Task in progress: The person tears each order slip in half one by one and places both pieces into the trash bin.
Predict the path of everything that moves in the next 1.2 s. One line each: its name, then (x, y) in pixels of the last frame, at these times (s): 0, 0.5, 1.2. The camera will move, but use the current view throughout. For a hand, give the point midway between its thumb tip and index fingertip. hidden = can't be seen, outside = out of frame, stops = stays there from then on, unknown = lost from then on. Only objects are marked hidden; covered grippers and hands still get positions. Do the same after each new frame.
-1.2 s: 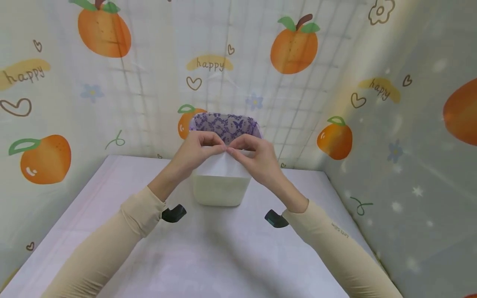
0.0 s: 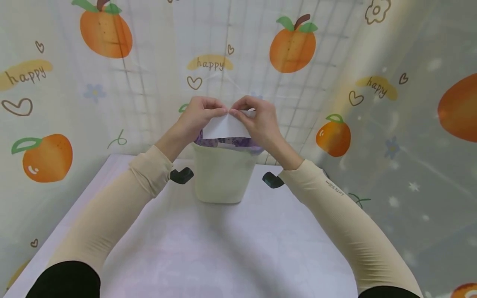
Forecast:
white paper order slip: (226, 127) (231, 123) (233, 115)
right hand: (247, 112) (251, 109) (252, 96)

